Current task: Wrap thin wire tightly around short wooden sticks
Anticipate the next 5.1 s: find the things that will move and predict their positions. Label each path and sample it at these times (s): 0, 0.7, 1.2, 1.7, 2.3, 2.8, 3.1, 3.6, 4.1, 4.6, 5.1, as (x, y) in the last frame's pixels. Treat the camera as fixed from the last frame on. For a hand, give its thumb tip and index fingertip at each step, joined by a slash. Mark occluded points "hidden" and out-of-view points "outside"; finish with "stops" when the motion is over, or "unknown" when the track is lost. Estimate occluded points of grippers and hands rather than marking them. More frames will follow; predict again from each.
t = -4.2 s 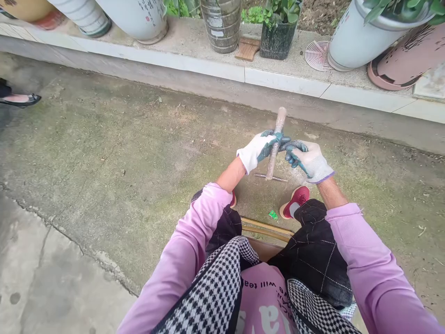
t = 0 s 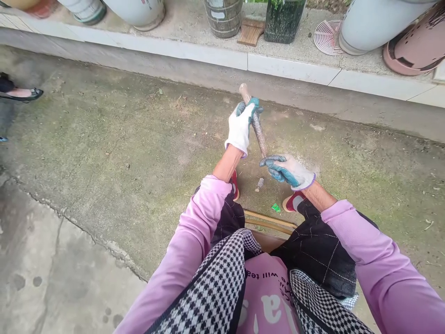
wooden stick with thick wire winding: (254, 121) (273, 141) (283, 143) (271, 125) (250, 152) (260, 185) (261, 186) (273, 206) (271, 207) (272, 186) (272, 206)
wooden stick with thin wire winding: (259, 185) (282, 168) (276, 174) (266, 170) (280, 194) (273, 209) hidden hidden hidden (256, 199) hidden
left hand: (255, 95)/(252, 103) (293, 119)/(283, 125) (294, 145)/(290, 144) (270, 139)/(265, 144) (252, 165)/(247, 168) (252, 195)/(248, 194) (265, 192)/(265, 194) (267, 208)/(265, 199) (264, 203)/(265, 203) (254, 184)/(259, 185) unknown
right hand: (261, 166)/(263, 167) (290, 142)/(289, 145) (284, 149)/(293, 148) (285, 147)/(292, 147) (276, 171)/(276, 172) (277, 186)/(282, 188) (278, 189)/(280, 184) (264, 233)/(271, 221) (264, 228)/(267, 212) (284, 197)/(279, 190) (282, 224)/(281, 213)

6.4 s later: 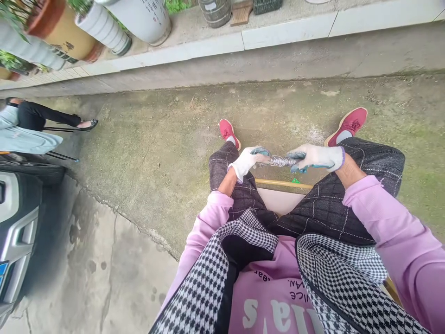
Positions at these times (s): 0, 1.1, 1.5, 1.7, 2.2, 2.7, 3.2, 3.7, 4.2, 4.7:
wooden stick with thick wire winding: hidden (277, 159) (283, 141) (289, 150) (272, 153) (275, 153) (279, 170) (266, 152) (270, 162) (268, 142)
wooden stick with thin wire winding: hidden (261, 172) hidden hidden hidden hidden hidden hidden (268, 171) (280, 165)
left hand: (269, 157)/(266, 157) (270, 158)/(264, 158) (274, 166)/(273, 166) (269, 161)/(269, 160) (274, 161)/(270, 164) (271, 167)/(270, 169) (265, 159)/(266, 156) (270, 141)/(265, 152) (263, 138)/(264, 150) (253, 131)/(255, 134)

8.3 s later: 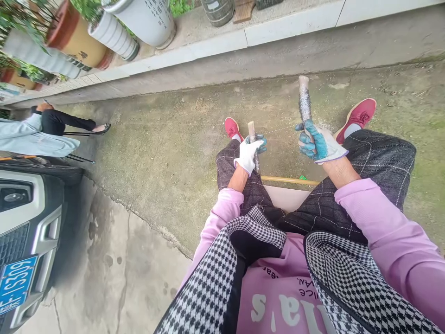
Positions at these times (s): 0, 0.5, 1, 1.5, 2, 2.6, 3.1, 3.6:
wooden stick with thick wire winding: (306, 109) (318, 106) (284, 167) (286, 133) (286, 166) (274, 152) (286, 128) (297, 117)
wooden stick with thin wire winding: (254, 147) (253, 149) (249, 146) (258, 150) (265, 151) (265, 152) (266, 152) (263, 145)
left hand: (264, 139)/(258, 136) (266, 132)/(258, 134) (264, 135)/(255, 137) (271, 142)/(265, 142) (280, 149)/(272, 148) unknown
right hand: (292, 118)/(297, 130) (304, 117)/(307, 126) (292, 177)/(300, 173) (290, 145)/(293, 145) (294, 176)/(301, 172) (272, 164)/(281, 164) (278, 146)/(284, 136) (286, 131)/(292, 130)

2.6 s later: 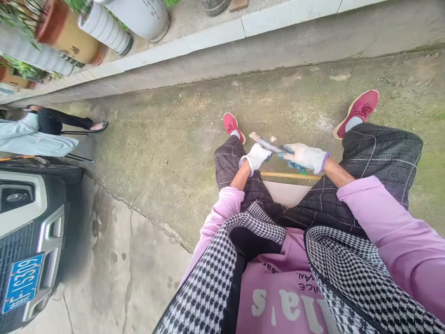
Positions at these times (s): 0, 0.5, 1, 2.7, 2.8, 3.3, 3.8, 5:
wooden stick with thick wire winding: (273, 148) (286, 123) (298, 111) (310, 110) (315, 110) (313, 110) (277, 149) (295, 128)
wooden stick with thin wire winding: (265, 147) (265, 148) (263, 141) hidden (252, 141) (255, 141) (260, 140) (251, 152)
right hand: (272, 159)/(280, 159) (278, 141)/(283, 131) (285, 125)/(292, 124) (295, 115)/(302, 122) (305, 108)/(303, 120) (298, 114)/(305, 115) (281, 159)/(281, 156) (280, 127)/(286, 132)

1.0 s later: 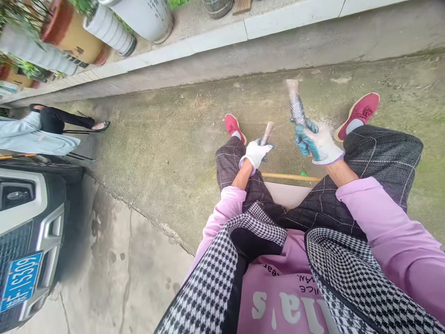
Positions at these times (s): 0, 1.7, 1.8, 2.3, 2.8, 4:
wooden stick with thick wire winding: (298, 112) (310, 112) (316, 112) (314, 112) (277, 151) (295, 130)
wooden stick with thin wire winding: (264, 142) hidden (253, 142) (256, 142) (260, 141) (252, 153)
right hand: (286, 127)/(293, 126) (296, 117)/(303, 123) (305, 109)/(304, 122) (299, 116)/(306, 117) (282, 160)/(282, 157) (280, 128)/(287, 133)

